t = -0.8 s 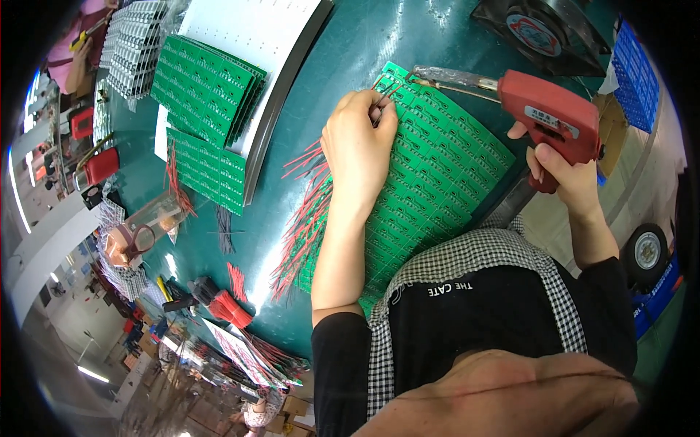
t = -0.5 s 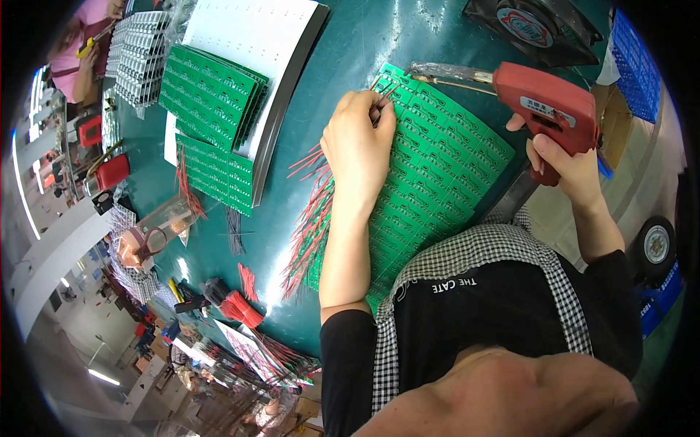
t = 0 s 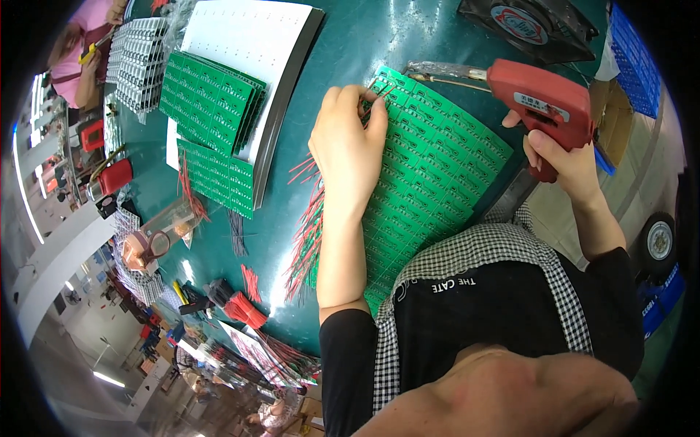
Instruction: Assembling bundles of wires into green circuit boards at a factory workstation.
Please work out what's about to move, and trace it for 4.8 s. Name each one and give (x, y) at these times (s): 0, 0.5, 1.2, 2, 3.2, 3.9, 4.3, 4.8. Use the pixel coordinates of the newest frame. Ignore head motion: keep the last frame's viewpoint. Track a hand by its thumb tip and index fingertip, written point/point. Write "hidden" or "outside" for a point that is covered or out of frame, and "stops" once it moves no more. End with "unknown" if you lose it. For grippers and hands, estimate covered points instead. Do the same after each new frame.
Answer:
red soldering gun: (538, 99) (534, 103) (525, 111) (538, 103) (531, 102) (532, 103) (535, 106) (569, 113)
thin short wire: (378, 95) (385, 92) (386, 100) (382, 94) (386, 94) (391, 93) (394, 94) (394, 82)
left hand: (380, 104)/(370, 104) (377, 107)/(373, 103) (382, 109)/(379, 109) (379, 108)/(376, 109) (389, 96)/(385, 97) (392, 97)/(391, 97) (397, 98)/(395, 98) (399, 89)/(392, 90)
right hand: (532, 130)/(520, 102) (528, 137)/(518, 112) (516, 145)/(513, 135) (530, 139)/(518, 111) (525, 133)/(517, 116) (524, 134)/(522, 126) (527, 141)/(525, 131) (561, 147)/(553, 114)

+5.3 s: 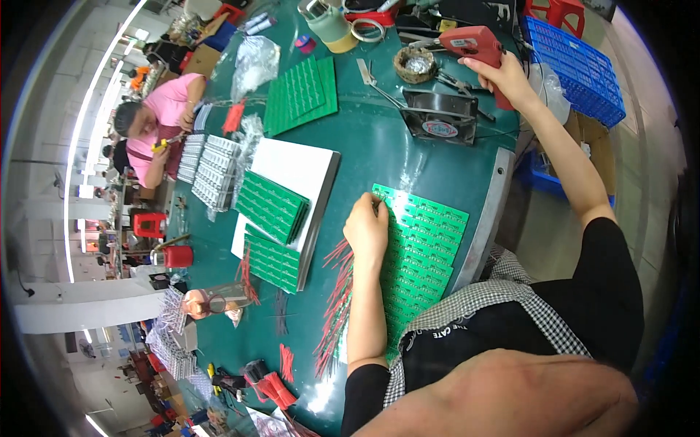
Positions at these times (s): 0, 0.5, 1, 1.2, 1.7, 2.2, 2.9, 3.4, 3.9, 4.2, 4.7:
red soldering gun: (472, 44) (462, 44) (453, 40) (447, 43) (459, 57) (459, 57) (459, 57) (459, 57) (459, 57) (459, 57) hidden
left hand: (378, 208)/(371, 207) (327, 326)/(320, 323) (350, 383)/(337, 390) (348, 385)/(337, 391) (347, 377)/(340, 379) (353, 376)/(337, 380) (374, 382)/(357, 376) (394, 374)/(379, 384) (453, 355)/(447, 354) (473, 381)/(469, 377) (463, 425)/(460, 424)
right hand: (465, 61)/(464, 56) (452, 27)/(439, 26) (444, 28)/(448, 40) (445, 28)/(457, 43) (471, 19)/(464, 16) (412, 181)/(424, 177) (435, 215)/(453, 212) (507, 186)/(529, 183) (484, 232)/(500, 223) (457, 322)/(473, 304) (409, 404)/(408, 399)

